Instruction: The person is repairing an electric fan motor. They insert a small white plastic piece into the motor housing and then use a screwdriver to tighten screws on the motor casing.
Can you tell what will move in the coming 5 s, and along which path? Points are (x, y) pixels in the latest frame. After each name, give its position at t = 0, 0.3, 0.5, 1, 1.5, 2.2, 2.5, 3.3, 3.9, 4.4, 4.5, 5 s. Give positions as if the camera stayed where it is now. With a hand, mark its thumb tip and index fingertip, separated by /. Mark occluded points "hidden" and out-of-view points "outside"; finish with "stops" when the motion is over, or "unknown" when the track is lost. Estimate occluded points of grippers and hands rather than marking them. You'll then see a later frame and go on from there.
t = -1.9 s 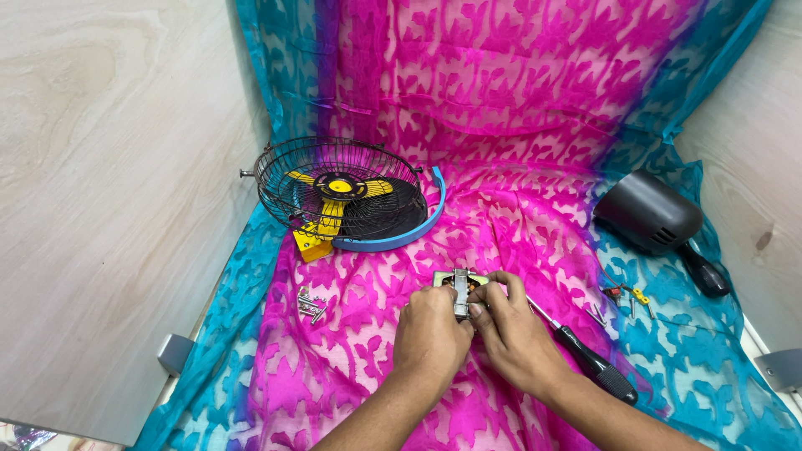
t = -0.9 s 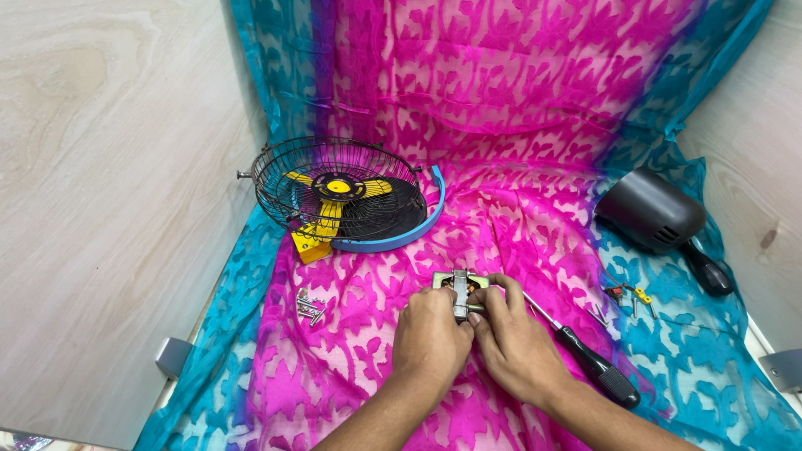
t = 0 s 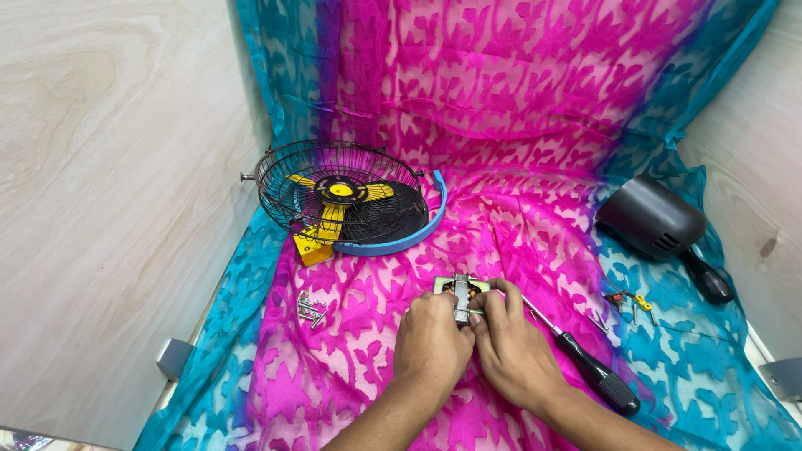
left hand: (468, 326)/(455, 315) (467, 326)/(454, 314) (470, 324)/(457, 310) (471, 322)/(458, 302) (472, 324)/(457, 300) (472, 323)/(458, 301) (471, 326)/(457, 299) (472, 327)/(458, 302) (465, 331)/(453, 290) (422, 302)/(418, 282) (427, 301)/(431, 281) (426, 332)/(436, 308)
right hand: (474, 317)/(478, 302) (475, 318)/(477, 304) (477, 322)/(479, 305) (475, 316)/(479, 302) (476, 314)/(479, 302) (477, 316)/(482, 306) (477, 321)/(481, 307) (476, 318)/(483, 306) (500, 312)/(507, 294) (481, 345)/(495, 284) (473, 343)/(494, 282) (440, 336)/(484, 289)

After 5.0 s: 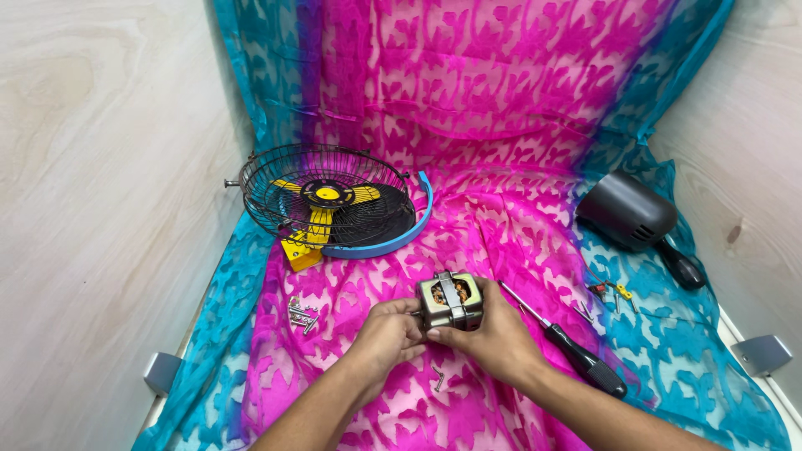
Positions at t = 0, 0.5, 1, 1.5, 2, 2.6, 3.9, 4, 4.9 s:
black-handled screwdriver: (566, 342) (566, 342) (566, 342) (566, 342) (564, 346) (569, 320) (561, 337) (560, 337) (563, 327)
left hand: (417, 330)/(426, 306) (443, 334)/(422, 315) (457, 350)/(425, 258) (477, 327)/(421, 287) (475, 326)/(412, 294) (467, 324)/(405, 281) (470, 312)/(442, 264) stops
right hand: (432, 333)/(473, 284) (472, 339)/(458, 278) (475, 324)/(440, 272) (489, 301)/(468, 248) (541, 338)/(544, 326) (542, 327)/(537, 311) (531, 349)/(521, 314) (530, 353)/(539, 316) (562, 350)/(545, 333)

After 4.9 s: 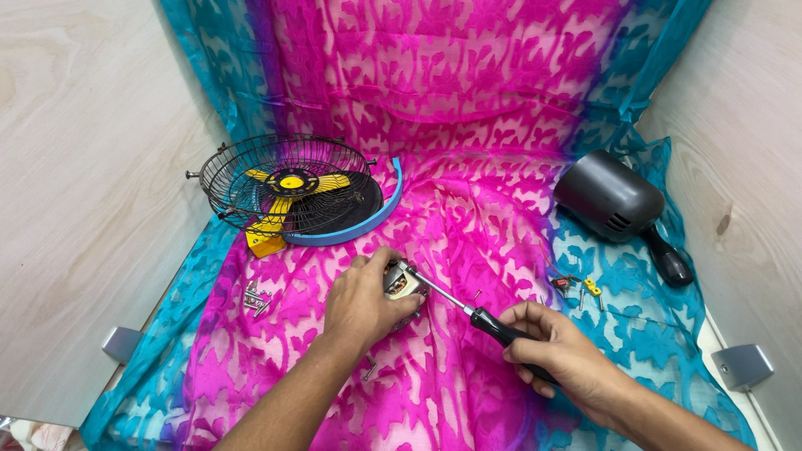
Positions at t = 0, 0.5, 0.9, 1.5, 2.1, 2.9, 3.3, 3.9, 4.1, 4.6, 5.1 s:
right hand: (507, 351)/(496, 332) (508, 327)/(497, 324) (507, 326)/(499, 332) (502, 327)/(498, 337) (508, 325)/(501, 333) (512, 319)/(500, 333) (503, 325)/(498, 339) (500, 327)/(495, 335) (510, 317)/(502, 334) (502, 325)/(499, 330) (499, 344)/(497, 334)

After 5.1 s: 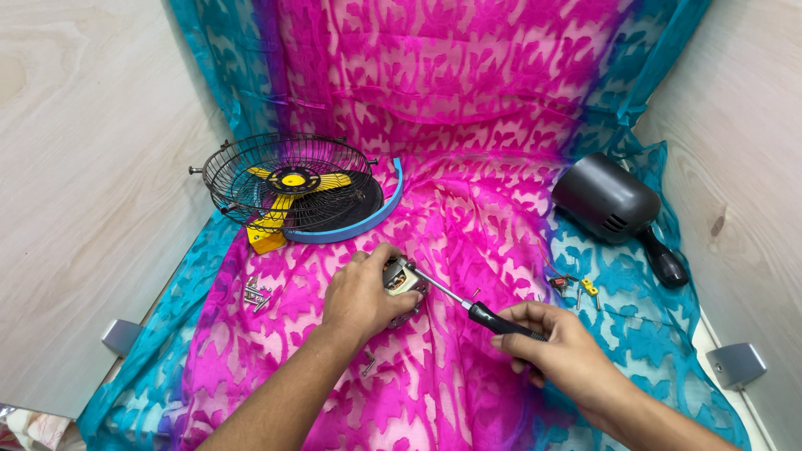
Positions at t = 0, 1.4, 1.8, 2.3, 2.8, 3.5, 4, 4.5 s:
metal fan motor: (400, 286) (401, 290) (400, 290) (400, 290) (399, 290) (404, 292) (402, 288) (398, 269)
black-handled screwdriver: (491, 322) (494, 315) (495, 318) (488, 320) (489, 316) (525, 335) (530, 338) (513, 334)
left hand: (417, 301)/(398, 256) (414, 301)/(398, 250) (413, 301)/(399, 247) (412, 302)/(398, 250) (410, 303)/(395, 250) (427, 310)/(401, 253) (424, 290)/(393, 252) (414, 283)/(371, 237)
right hand: (497, 340)/(495, 331) (495, 330)/(487, 316) (510, 315)/(501, 327) (488, 337)/(487, 307) (486, 324)/(477, 329) (520, 347)/(524, 363) (526, 351)/(528, 367) (507, 347)/(506, 352)

